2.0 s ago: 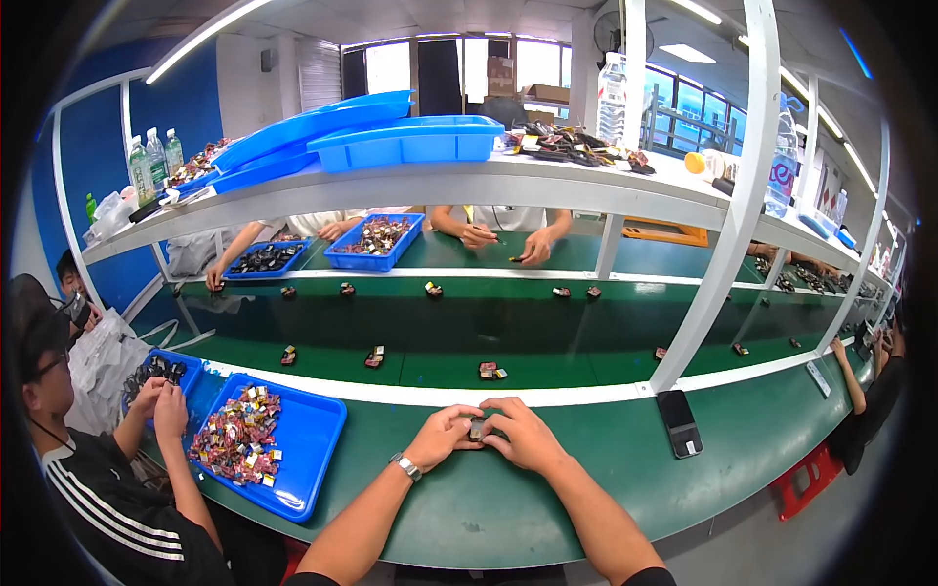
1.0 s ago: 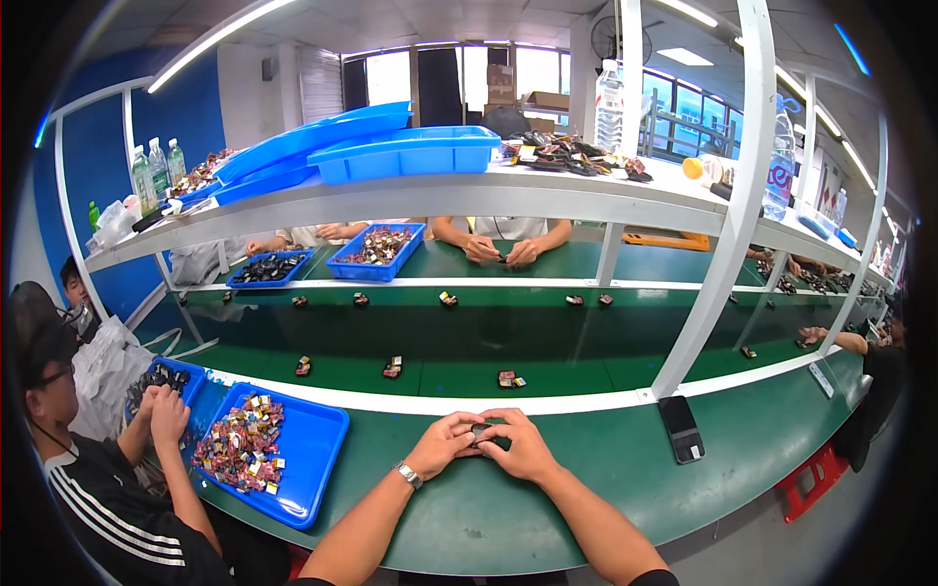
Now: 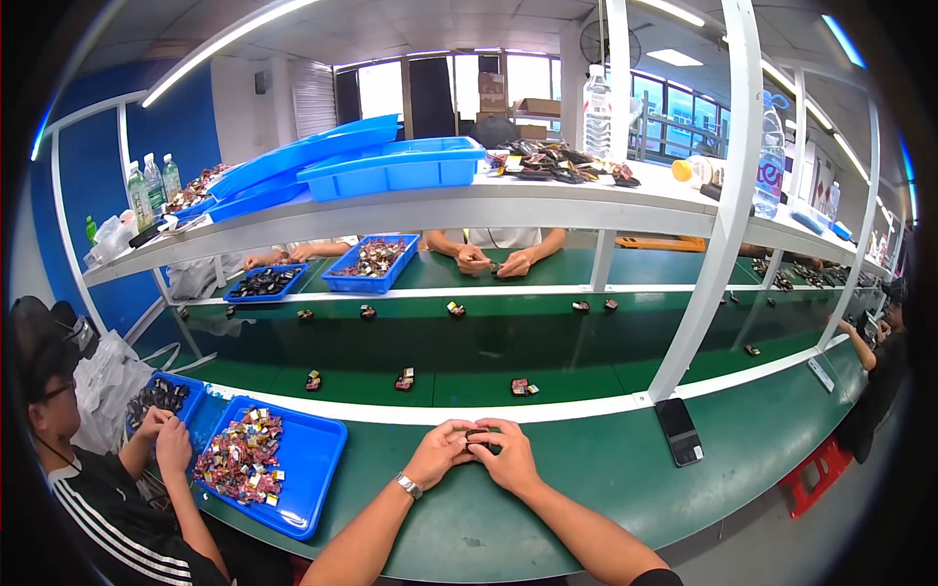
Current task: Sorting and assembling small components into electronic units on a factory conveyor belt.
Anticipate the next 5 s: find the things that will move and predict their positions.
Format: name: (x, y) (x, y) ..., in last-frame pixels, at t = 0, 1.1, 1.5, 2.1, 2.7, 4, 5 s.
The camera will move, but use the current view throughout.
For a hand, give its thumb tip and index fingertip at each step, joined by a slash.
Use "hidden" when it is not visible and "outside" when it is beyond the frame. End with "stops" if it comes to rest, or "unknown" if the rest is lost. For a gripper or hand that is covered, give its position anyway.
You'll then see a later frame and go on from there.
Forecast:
small black electronic unit with red circuit board: (478, 441) (477, 432) (471, 432) (460, 433) (443, 430) (585, 383) (585, 383)
small black electronic unit with red circuit board: (523, 387) (523, 387) (523, 387) (523, 387) (523, 387) (461, 427) (466, 438)
right hand: (475, 447)/(471, 437) (473, 441)/(469, 431) (477, 440)/(476, 430) (473, 437)/(471, 430) (475, 444)/(473, 424) (493, 434)/(501, 406) (480, 441)/(480, 428)

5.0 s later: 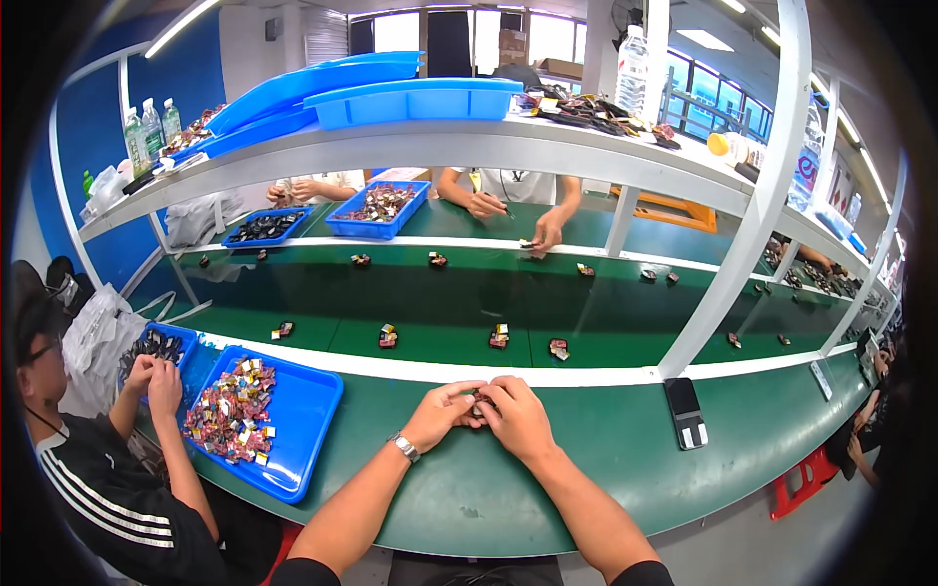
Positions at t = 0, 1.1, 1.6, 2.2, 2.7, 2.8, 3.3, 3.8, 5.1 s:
small black electronic unit with red circuit board: (478, 406) (536, 375) (661, 341) stops
small black electronic unit with red circuit board: (498, 337) (498, 337) (498, 337) (483, 379) (472, 401) (475, 402) (478, 399) (475, 396) (489, 398)
left hand: (471, 398)/(484, 384) (462, 393)/(470, 377) (472, 401)/(483, 394) (454, 383)/(466, 378) (465, 392)/(471, 382) (464, 394)/(471, 387) (469, 402)/(481, 380) stops
right hand: (483, 404)/(485, 391) (523, 375)/(526, 362) (571, 328)/(584, 315) (503, 399)/(503, 343) (483, 389)/(484, 377) (484, 393)/(484, 378) (480, 399)/(483, 386) (481, 406)/(476, 395) (479, 411)/(477, 406)

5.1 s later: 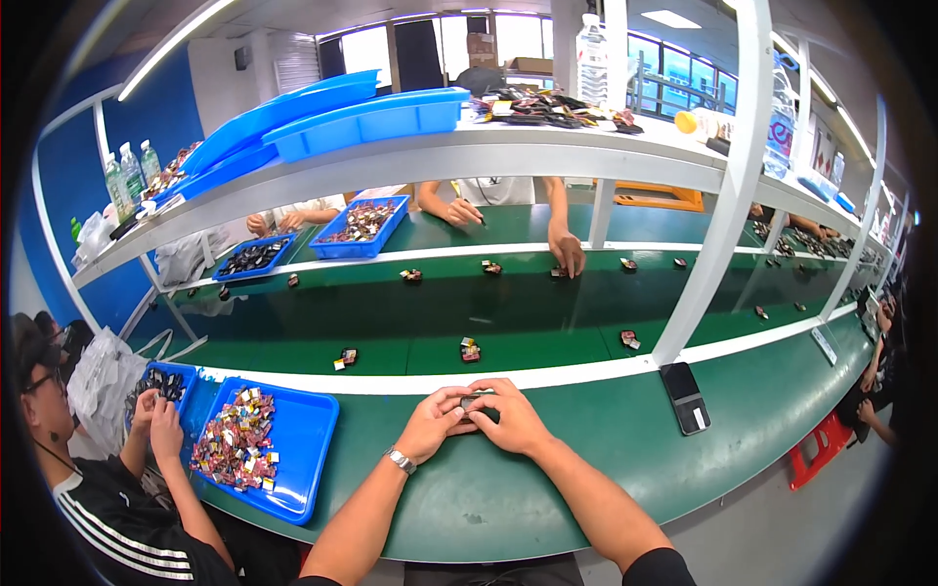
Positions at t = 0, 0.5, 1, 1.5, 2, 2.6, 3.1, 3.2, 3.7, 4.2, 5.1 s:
left hand: (464, 409)/(470, 392) (453, 404)/(460, 391) (455, 405)/(459, 392) (443, 402)/(451, 390) (448, 404)/(457, 392) stops
right hand: (474, 417)/(471, 413) (465, 412)/(462, 404) (462, 413)/(459, 402) (458, 414)/(452, 402) (461, 414)/(458, 404) (468, 406)/(466, 396) (468, 405)/(466, 395) (469, 405)/(467, 396) (468, 401)/(468, 392) (470, 402)/(469, 391) (464, 407)/(464, 402)

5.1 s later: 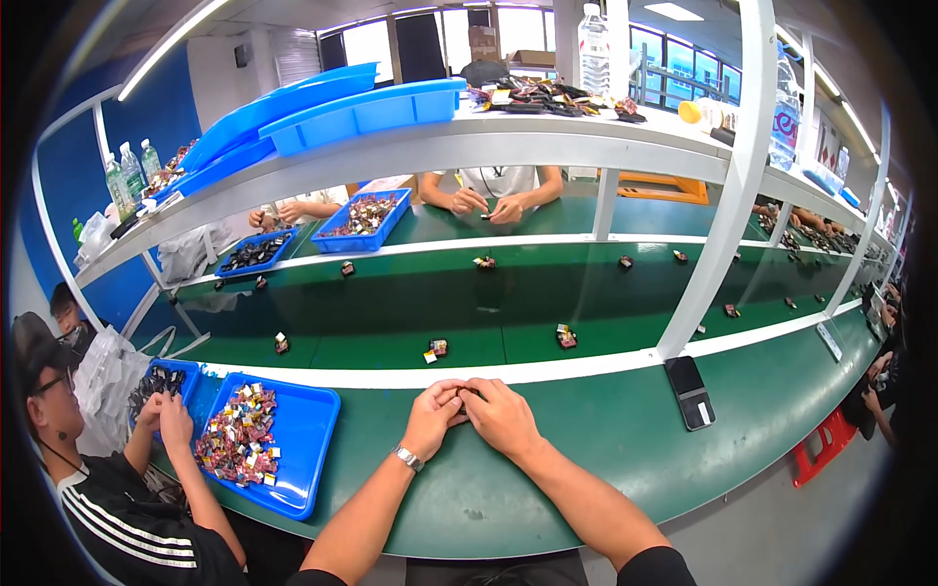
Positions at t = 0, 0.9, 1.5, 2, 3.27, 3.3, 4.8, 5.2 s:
small black electronic unit with red circuit board: (460, 401) (468, 393) (476, 382) (644, 329) stops
small black electronic unit with red circuit board: (566, 337) (566, 337) (566, 337) (598, 327) (457, 414) (458, 413) (476, 406) (475, 407)
right hand: (467, 401)/(467, 396) (472, 402)/(472, 397) (469, 401)/(469, 385) (583, 339)/(604, 321) (493, 420)/(487, 409) (492, 421)/(486, 410) (476, 414)/(475, 408) (477, 414)/(474, 405)

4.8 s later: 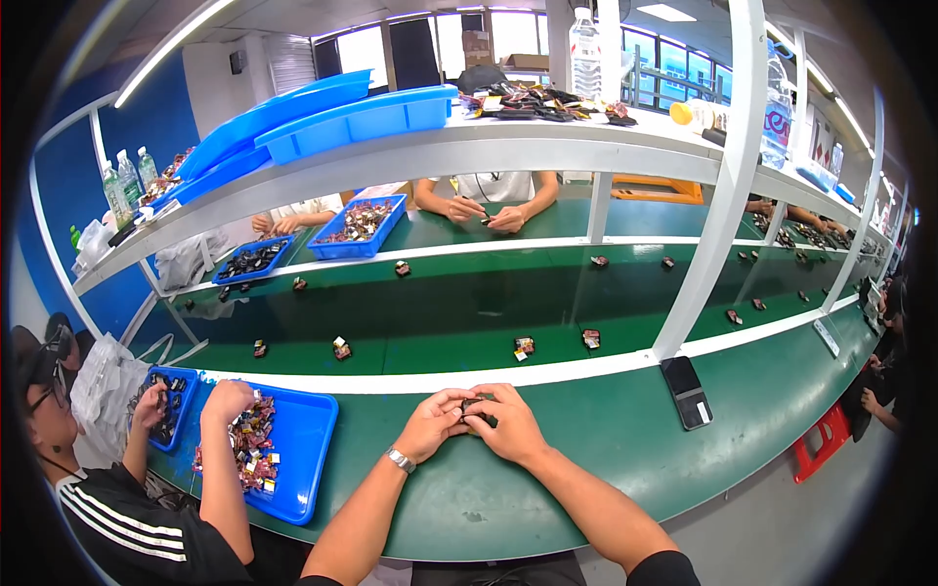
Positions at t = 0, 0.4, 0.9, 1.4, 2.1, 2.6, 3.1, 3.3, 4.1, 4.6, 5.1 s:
small black electronic unit with red circuit board: (471, 409) (470, 410) (473, 405) (473, 394) (469, 399) (471, 400) (479, 413) (478, 412) (519, 345) stops
small black electronic unit with red circuit board: (523, 347) (523, 347) (523, 347) (523, 347) (523, 347) (523, 347) (523, 347) (523, 347) (591, 332) (479, 399) (439, 418)
left hand: (462, 410)/(471, 395) (462, 409)/(471, 395) (463, 408)/(468, 395) (458, 405)/(465, 391) (461, 404)/(466, 390) (464, 407)/(470, 392) (463, 402)/(464, 395) (462, 405)/(464, 395) (465, 409)/(473, 399) (450, 391)/(466, 388) (468, 404)/(478, 388)
right hand: (472, 418)/(471, 412) (473, 417)/(470, 409) (473, 416)/(469, 407) (471, 416)/(465, 404) (472, 409)/(473, 402) (476, 408)/(475, 401) (475, 405)/(474, 392) (474, 404)/(474, 393) (583, 339)/(602, 325) (493, 406)/(497, 370) (484, 408)/(486, 397)

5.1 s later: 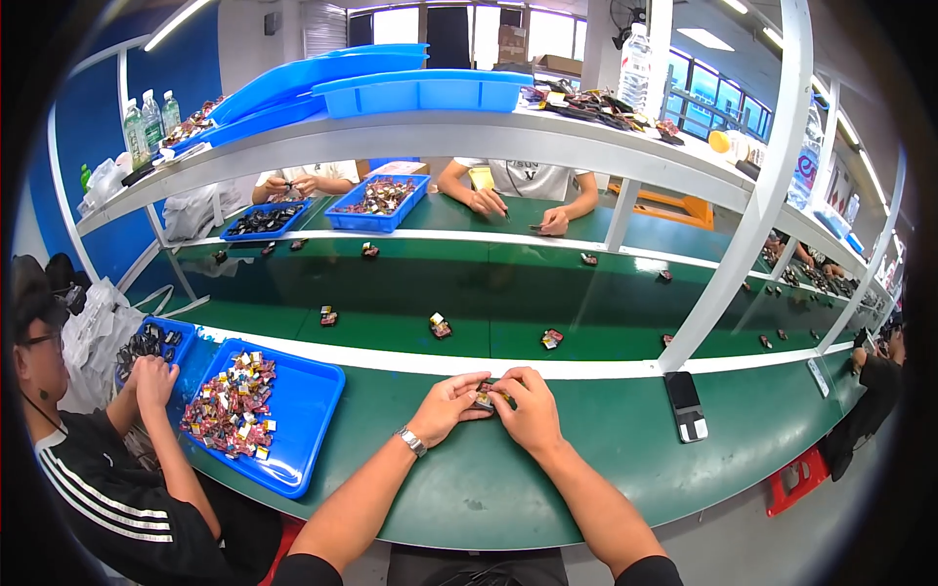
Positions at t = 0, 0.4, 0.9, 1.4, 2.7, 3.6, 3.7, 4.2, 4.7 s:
small black electronic unit with red circuit board: (488, 396) (490, 391) (495, 390) (496, 392) (510, 391) (520, 390) stops
left hand: (478, 390)/(488, 375) (477, 397)/(487, 379) (477, 397)/(485, 379) (479, 397)/(488, 379) (477, 396)/(484, 383) (469, 391)/(473, 381) stops
right hand: (494, 396)/(498, 385) (494, 398)/(493, 388) (495, 400)/(492, 391) (495, 403)/(489, 393) (488, 405)/(487, 398) (481, 403)/(478, 393) (479, 404)/(476, 393) (477, 401)/(473, 391) (485, 395)/(486, 390)

